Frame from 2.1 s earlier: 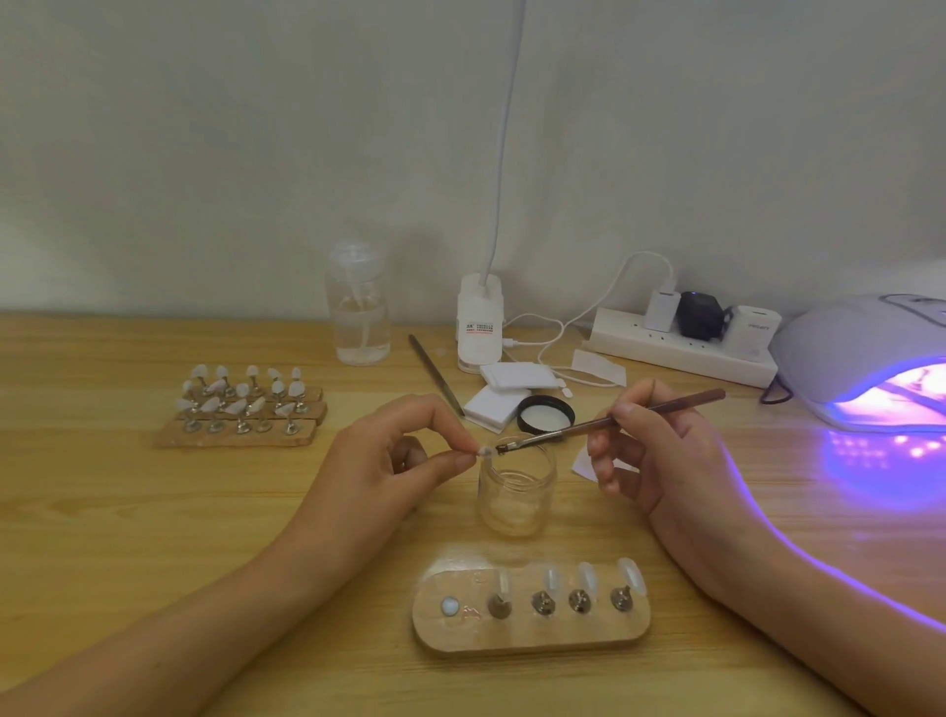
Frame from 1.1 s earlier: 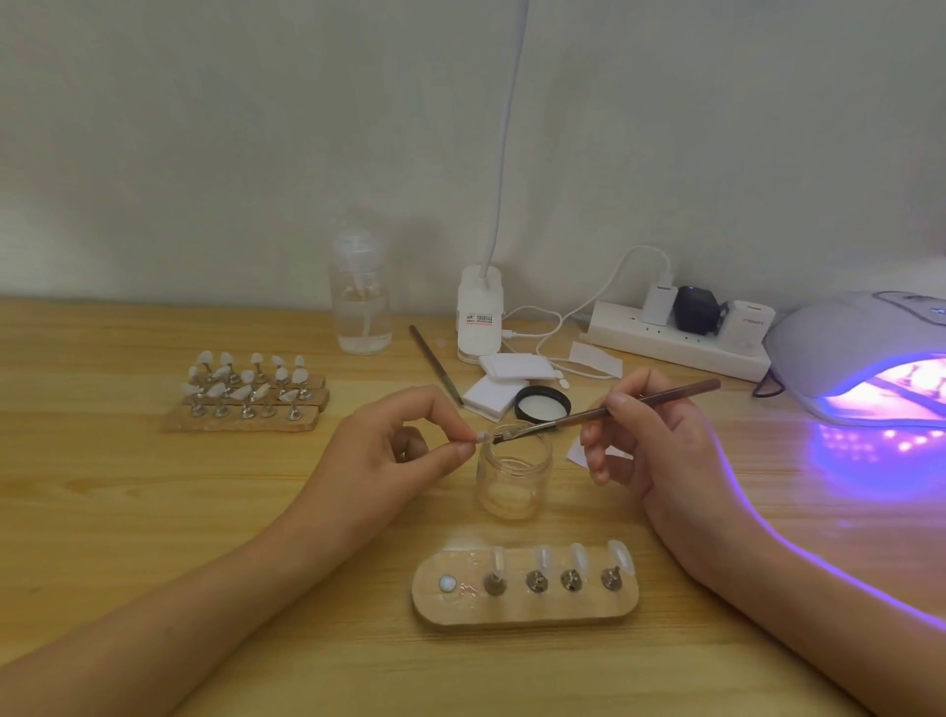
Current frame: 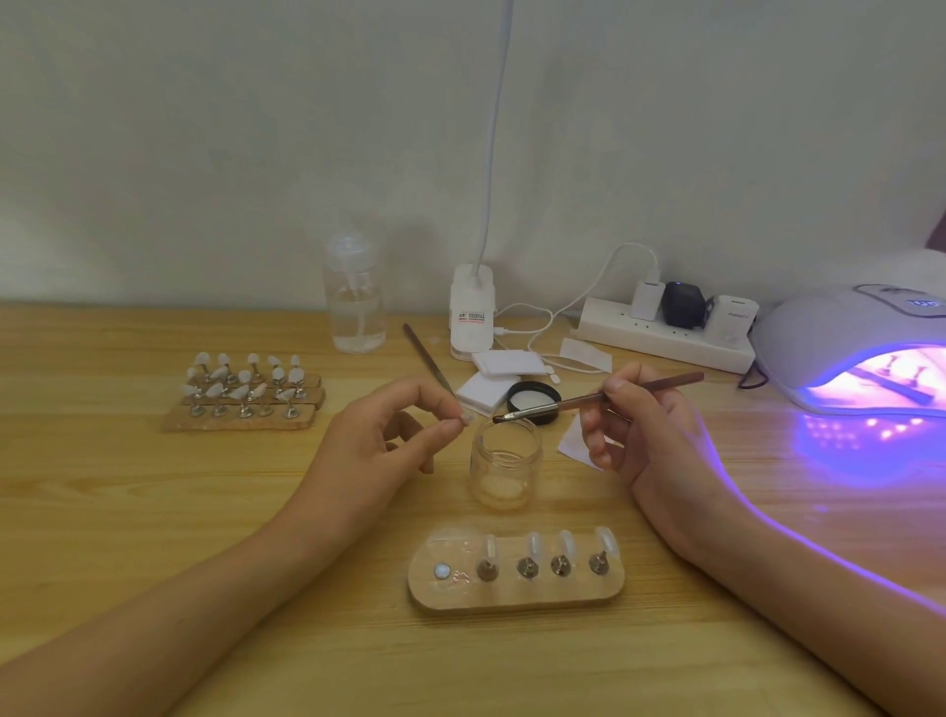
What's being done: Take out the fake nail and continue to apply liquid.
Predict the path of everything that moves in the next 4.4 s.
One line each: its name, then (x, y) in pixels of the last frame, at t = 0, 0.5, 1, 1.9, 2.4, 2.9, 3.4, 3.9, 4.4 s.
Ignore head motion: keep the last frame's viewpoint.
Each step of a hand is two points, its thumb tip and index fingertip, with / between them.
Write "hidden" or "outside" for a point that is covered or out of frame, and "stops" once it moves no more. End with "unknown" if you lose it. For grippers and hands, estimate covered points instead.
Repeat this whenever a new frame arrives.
fake nail on metal holder: (467, 417) (477, 434) stops
left hand: (463, 425)/(460, 425) (469, 438)/(467, 438) (466, 437)/(467, 437) (465, 436)/(466, 438) stops

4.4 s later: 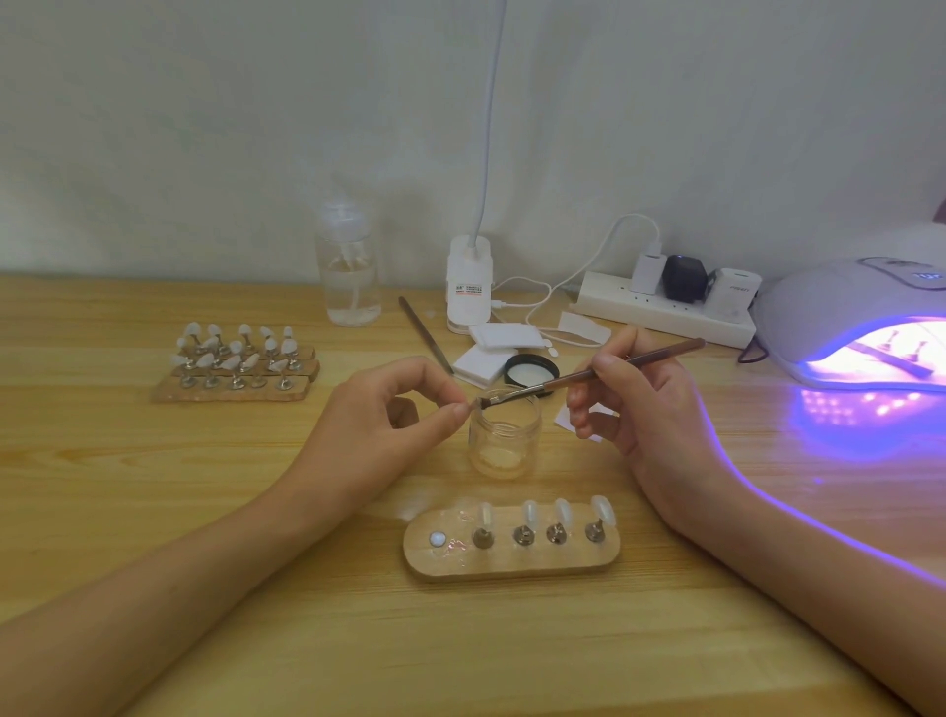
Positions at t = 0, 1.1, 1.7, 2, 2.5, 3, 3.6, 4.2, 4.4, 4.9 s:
brown nail brush: (593, 373) (680, 370) (583, 375) (590, 372) (587, 375) (599, 374) (597, 375) (657, 368) (670, 363) (682, 370)
right hand: (592, 355)/(596, 374) (662, 363)/(676, 360) (591, 350)/(591, 377) (593, 349)/(597, 374) (588, 352)/(594, 378) (596, 352)/(602, 374) (594, 354)/(598, 374) (649, 352)/(664, 376) (662, 346)/(674, 366) (674, 365)/(683, 364)

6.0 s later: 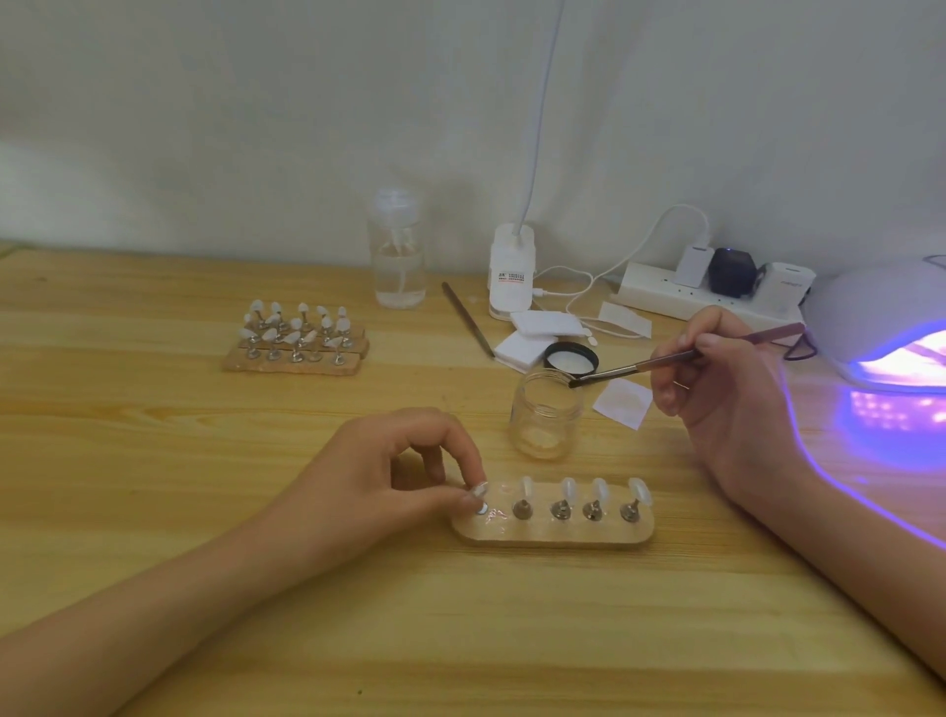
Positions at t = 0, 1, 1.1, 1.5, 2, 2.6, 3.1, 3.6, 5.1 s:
brown nail brush: (687, 355) (678, 359) (677, 359) (676, 358) (624, 354) (661, 350) (654, 354) (640, 359) (639, 361)
fake nail on metal holder: (525, 500) (525, 500) (525, 500) (525, 506) (528, 512) (495, 403) (513, 369) (519, 388) (519, 387)
left hand: (486, 506)/(478, 494) (507, 574)/(513, 496) (504, 569)/(511, 493) (526, 527)/(529, 507) (536, 521)/(533, 519) (516, 412)/(502, 410) (516, 383)/(514, 372) (513, 397)/(512, 388) (509, 396)/(508, 393)
right hand: (688, 341)/(687, 354) (678, 341)/(679, 358) (678, 340)/(680, 360) (678, 335)/(688, 361) (600, 344)/(616, 364) (659, 323)/(666, 353) (660, 337)/(666, 355) (643, 343)/(651, 360) (638, 345)/(643, 361)

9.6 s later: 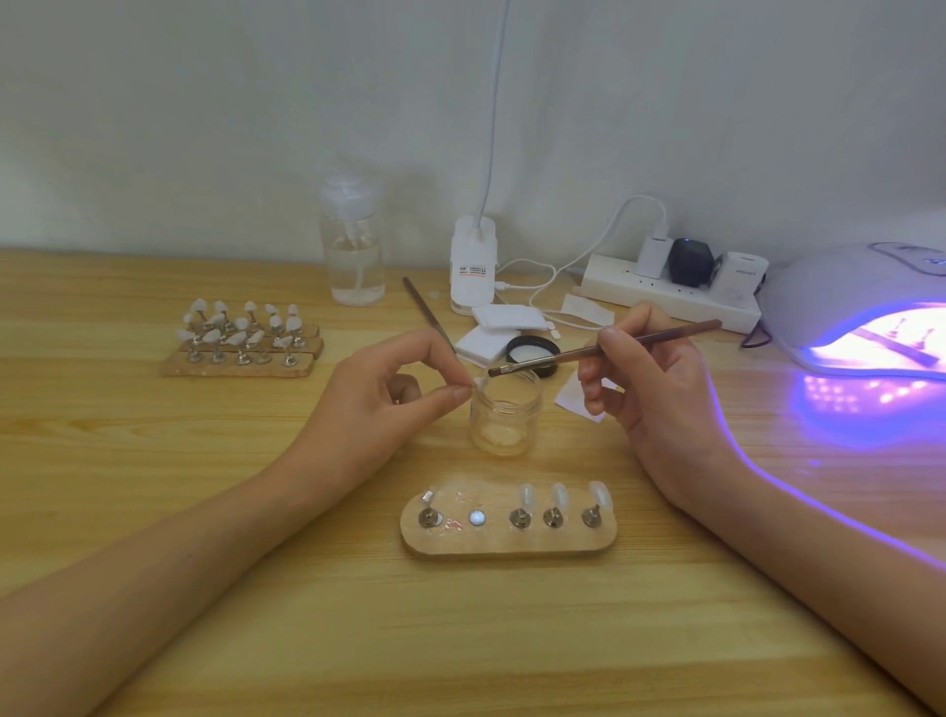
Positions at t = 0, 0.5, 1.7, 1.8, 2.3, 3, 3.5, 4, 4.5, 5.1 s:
brown nail brush: (605, 349) (596, 351) (605, 348) (598, 353) (612, 349) (610, 346) (588, 351) (586, 354) (596, 352) (589, 353)
fake nail on metal holder: (479, 383) (479, 384) (477, 385) (477, 385) (456, 368) (471, 378) (478, 385) stops
left hand: (467, 391)/(459, 392) (465, 393)/(457, 392) (467, 393)/(458, 394) (467, 395)/(459, 394) (450, 366)/(456, 367) (466, 384)/(463, 384) (472, 390)/(466, 389) stops
right hand: (590, 327)/(610, 349) (585, 331)/(600, 352) (595, 330)/(610, 351) (586, 334)/(604, 354) (604, 327)/(617, 351) (610, 326)/(618, 349) (596, 327)/(603, 353) (587, 330)/(595, 357) stops

